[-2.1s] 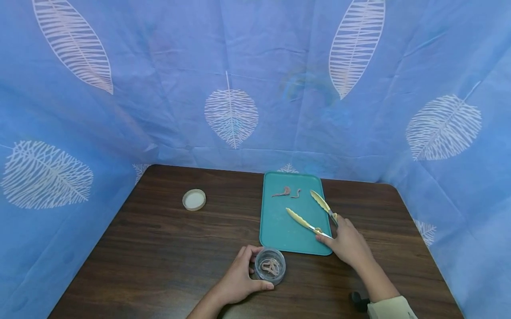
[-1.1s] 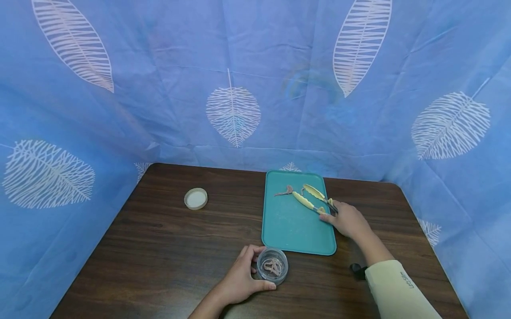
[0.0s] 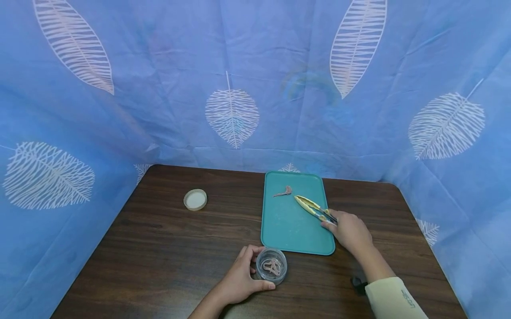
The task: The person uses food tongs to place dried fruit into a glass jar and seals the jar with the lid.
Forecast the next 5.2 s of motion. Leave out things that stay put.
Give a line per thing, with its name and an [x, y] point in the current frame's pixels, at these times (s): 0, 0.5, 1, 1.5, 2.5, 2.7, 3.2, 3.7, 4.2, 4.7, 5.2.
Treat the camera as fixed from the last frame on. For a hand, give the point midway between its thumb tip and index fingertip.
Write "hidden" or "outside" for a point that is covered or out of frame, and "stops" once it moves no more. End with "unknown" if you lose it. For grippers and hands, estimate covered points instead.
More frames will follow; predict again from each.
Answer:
yellow-tipped metal tongs: [318, 212] [321, 220] [316, 233] [313, 255] [306, 282] [306, 281] [309, 276] [314, 266] [320, 247] [318, 223] [309, 210]
small curved dried fruit strip: [296, 197] [297, 202] [289, 210] [281, 228] [270, 254] hidden hidden hidden hidden hidden hidden
right hand: [331, 217] [333, 226] [328, 240] [321, 262] [315, 291] [315, 291] [320, 283] [325, 274] [331, 254] [327, 226] [318, 213]

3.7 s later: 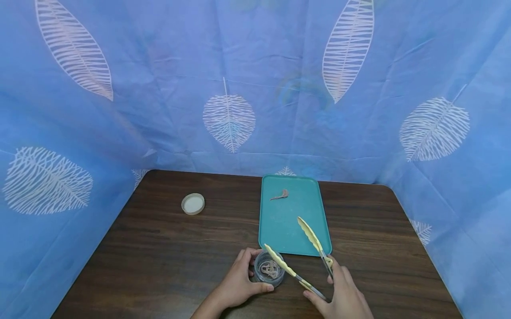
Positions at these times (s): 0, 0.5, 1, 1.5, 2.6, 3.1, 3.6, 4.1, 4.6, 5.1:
yellow-tipped metal tongs: [311, 267] [316, 248] [314, 224] [306, 212] [299, 204] [298, 205] [297, 214] [301, 228] [303, 248] [303, 267]
long straight dried fruit strip: [277, 198] [277, 198] [277, 198] [277, 198] [276, 196] [272, 196] [269, 201] [268, 208] [268, 221] [266, 236]
right hand: [322, 274] [327, 254] [323, 227] [314, 214] [309, 209] [309, 210] [310, 219] [312, 232] [315, 255] [315, 278]

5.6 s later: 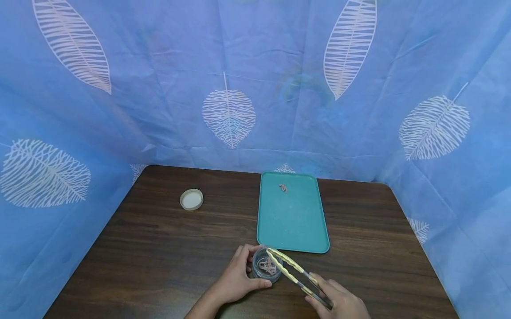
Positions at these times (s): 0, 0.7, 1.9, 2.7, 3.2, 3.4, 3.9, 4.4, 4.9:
yellow-tipped metal tongs: [300, 276] [310, 273] [317, 255] [320, 225] [312, 211] [309, 210] [303, 206] stops
right hand: [313, 288] [323, 284] [326, 265] [328, 239] [322, 216] [319, 215] [312, 211] [312, 210] [318, 211]

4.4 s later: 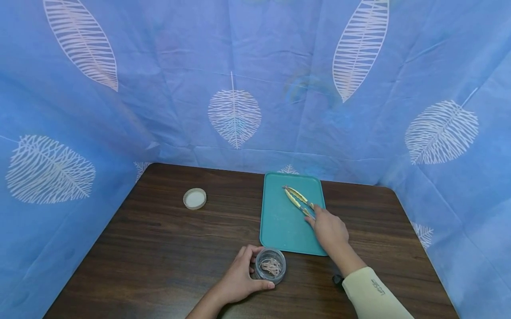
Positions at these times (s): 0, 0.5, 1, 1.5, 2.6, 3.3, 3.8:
yellow-tipped metal tongs: [307, 207] [310, 207] [315, 208] [318, 215] [326, 230] stops
curled dried fruit piece: [287, 189] [290, 187] [295, 187] [297, 188] [301, 209] [294, 204] [294, 204]
right hand: [316, 212] [322, 214] [327, 216] [327, 223] [336, 236] [337, 239] [339, 239]

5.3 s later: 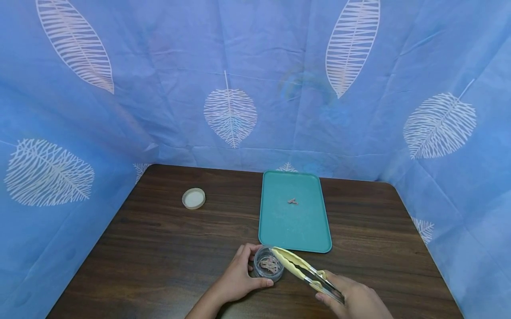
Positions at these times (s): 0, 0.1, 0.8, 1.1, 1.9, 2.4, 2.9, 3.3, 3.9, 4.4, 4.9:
yellow-tipped metal tongs: [310, 275] [308, 277] [313, 269] [318, 257] [334, 229] [322, 225] [315, 222] [312, 219] [312, 219] [313, 223] [310, 235]
curled dried fruit piece: [293, 202] [293, 202] [293, 202] [293, 202] [293, 202] [293, 202] [293, 202] [293, 202] [293, 201] [291, 202] [285, 209]
right hand: [322, 285] [319, 288] [325, 276] [329, 265] [338, 242] [331, 231] [326, 226] [323, 224] [323, 224] [323, 229] [318, 242]

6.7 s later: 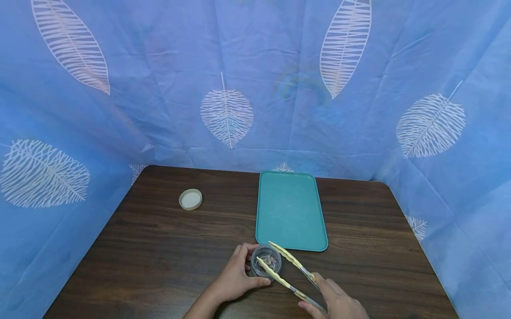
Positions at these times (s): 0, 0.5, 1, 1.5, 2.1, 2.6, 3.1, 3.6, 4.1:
yellow-tipped metal tongs: [299, 280] [315, 268] [343, 256] [381, 259] [379, 264] [377, 267] stops
right hand: [310, 292] [328, 277] [358, 270] [391, 270] [391, 282] [388, 289] [391, 287] [371, 268] [319, 262]

